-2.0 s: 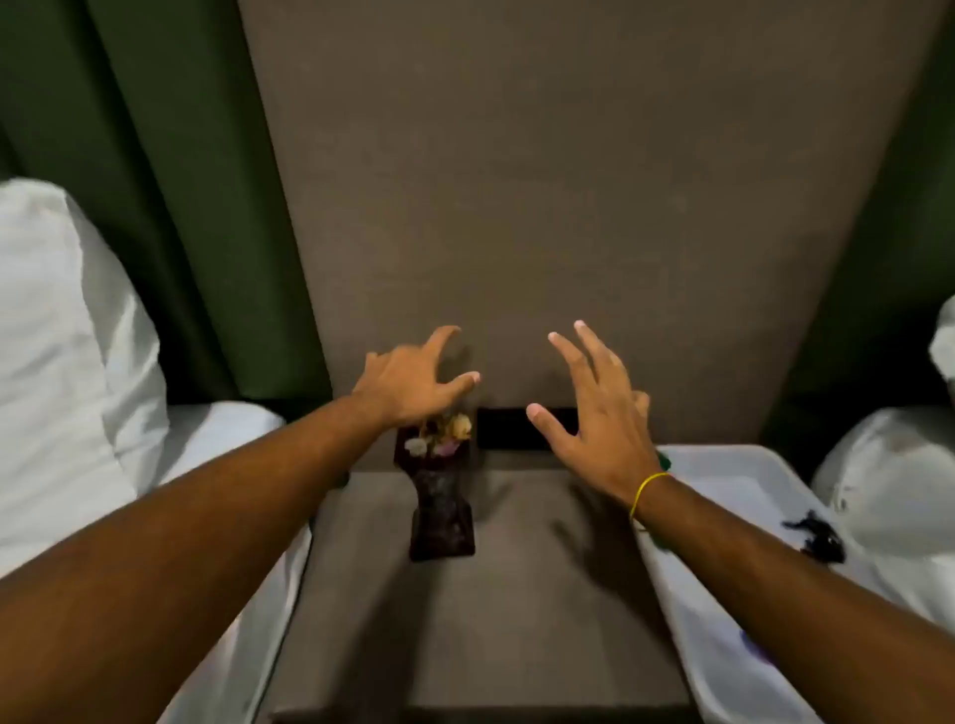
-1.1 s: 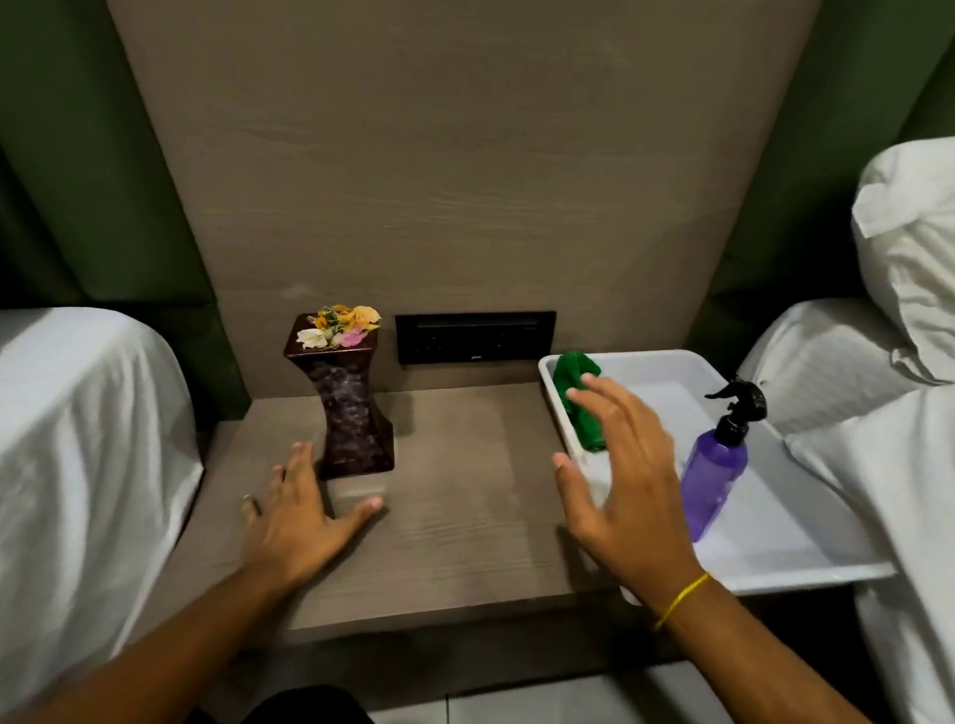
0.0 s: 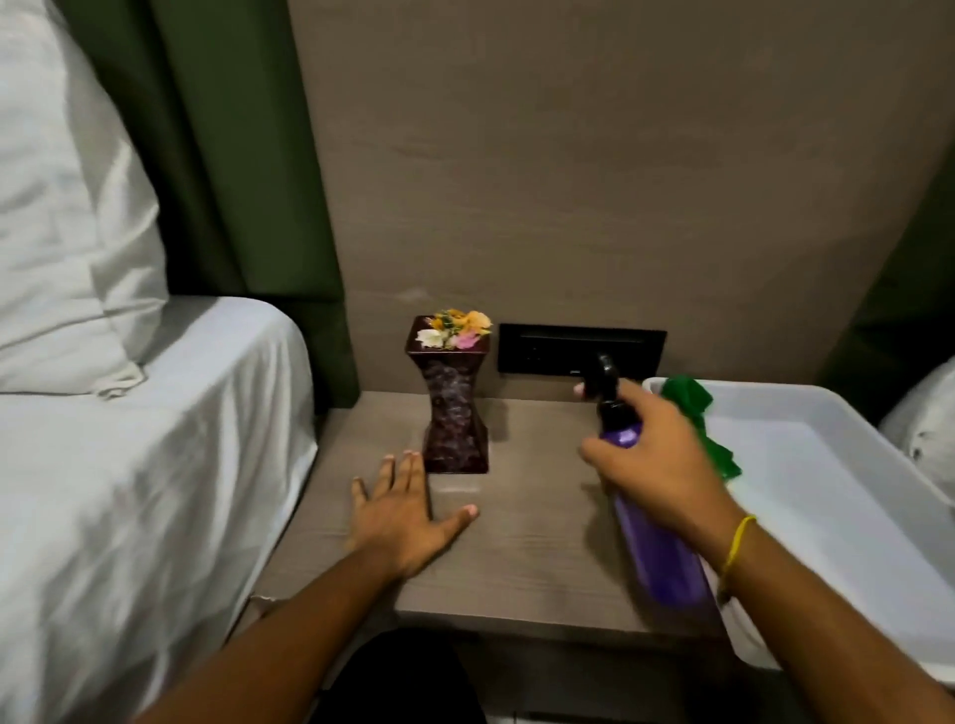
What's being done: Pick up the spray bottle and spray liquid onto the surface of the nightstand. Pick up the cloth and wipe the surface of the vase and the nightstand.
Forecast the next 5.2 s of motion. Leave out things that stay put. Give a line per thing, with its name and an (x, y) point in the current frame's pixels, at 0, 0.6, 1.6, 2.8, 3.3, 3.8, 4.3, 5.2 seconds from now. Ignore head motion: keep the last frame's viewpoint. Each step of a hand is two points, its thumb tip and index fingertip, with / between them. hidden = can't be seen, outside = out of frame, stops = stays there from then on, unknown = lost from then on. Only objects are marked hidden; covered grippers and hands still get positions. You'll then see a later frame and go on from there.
purple spray bottle: (642, 500) (543, 534) (540, 553) (589, 538) (622, 564) (864, 476) (878, 529) (770, 538)
left hand: (473, 500)/(417, 448) (472, 500)/(415, 450) (471, 499)/(415, 449) (472, 499)/(417, 448) (470, 500)/(415, 449) (476, 363)/(413, 303) (522, 328)/(481, 318) (507, 330)/(479, 330)
right hand: (589, 446)/(583, 403) (492, 489)/(489, 468) (491, 504)/(494, 494) (537, 493)/(528, 467) (564, 512)/(559, 467) (823, 407)/(827, 359) (879, 447)/(865, 419) (695, 372)/(685, 357)

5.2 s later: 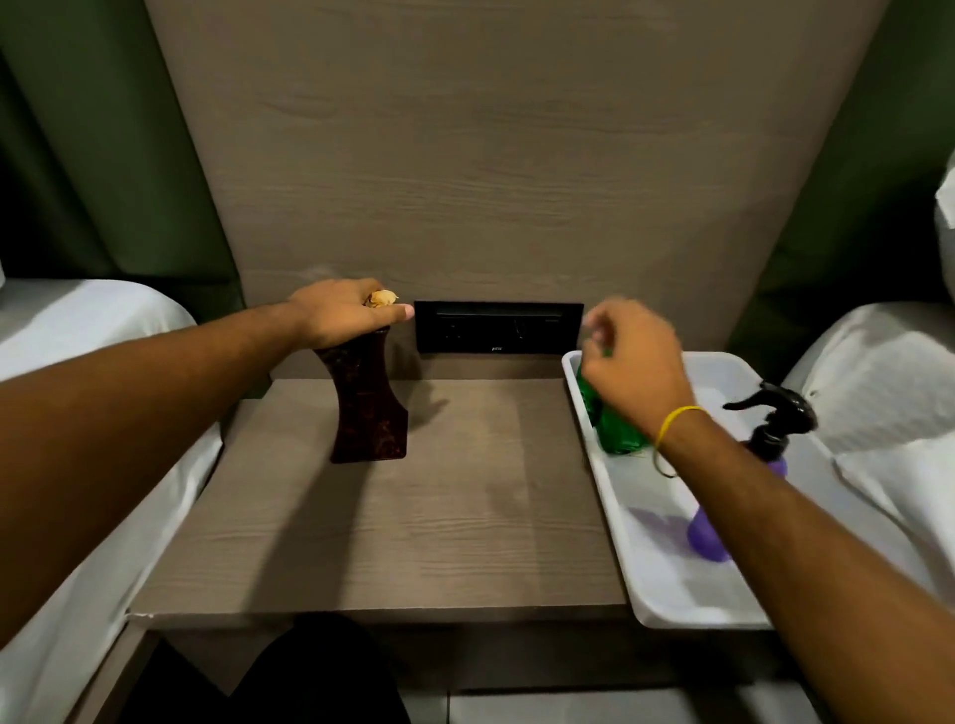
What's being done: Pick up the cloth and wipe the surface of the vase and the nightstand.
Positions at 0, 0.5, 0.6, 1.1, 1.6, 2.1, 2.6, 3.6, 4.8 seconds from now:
dark maroon vase with flowers: (364, 381) (365, 382) (365, 382) (365, 382) (354, 384) (366, 422) (363, 369) (361, 378) (358, 377)
green cloth: (612, 419) (600, 387) (603, 390) (536, 326) (344, 380) (316, 383) (341, 425) (361, 500) (367, 372)
right hand: (596, 344)/(588, 328) (597, 398)/(617, 403) (613, 378)/(631, 395) (492, 359)/(493, 374) (365, 418)/(353, 398) (363, 390)/(354, 384) (384, 427)/(356, 409) (390, 489)/(365, 489) (385, 430)/(370, 391)

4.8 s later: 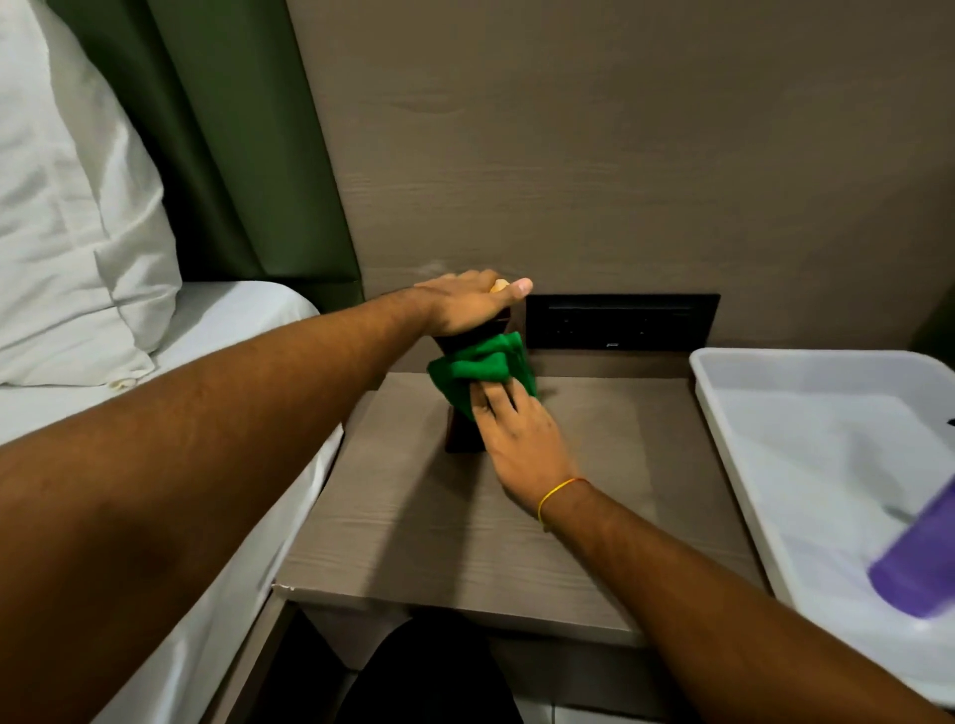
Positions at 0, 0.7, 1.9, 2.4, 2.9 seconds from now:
green cloth: (482, 369) (465, 461) (747, 381) (752, 425) (744, 420)
left hand: (529, 281)/(496, 297) (528, 285)/(496, 295) (528, 288)/(492, 311) (530, 288)/(495, 308) (527, 267)/(500, 264)
right hand: (499, 429)/(483, 388) (516, 461)/(476, 459) (768, 424)/(758, 399) (717, 448)/(728, 414) (732, 437)/(737, 391)

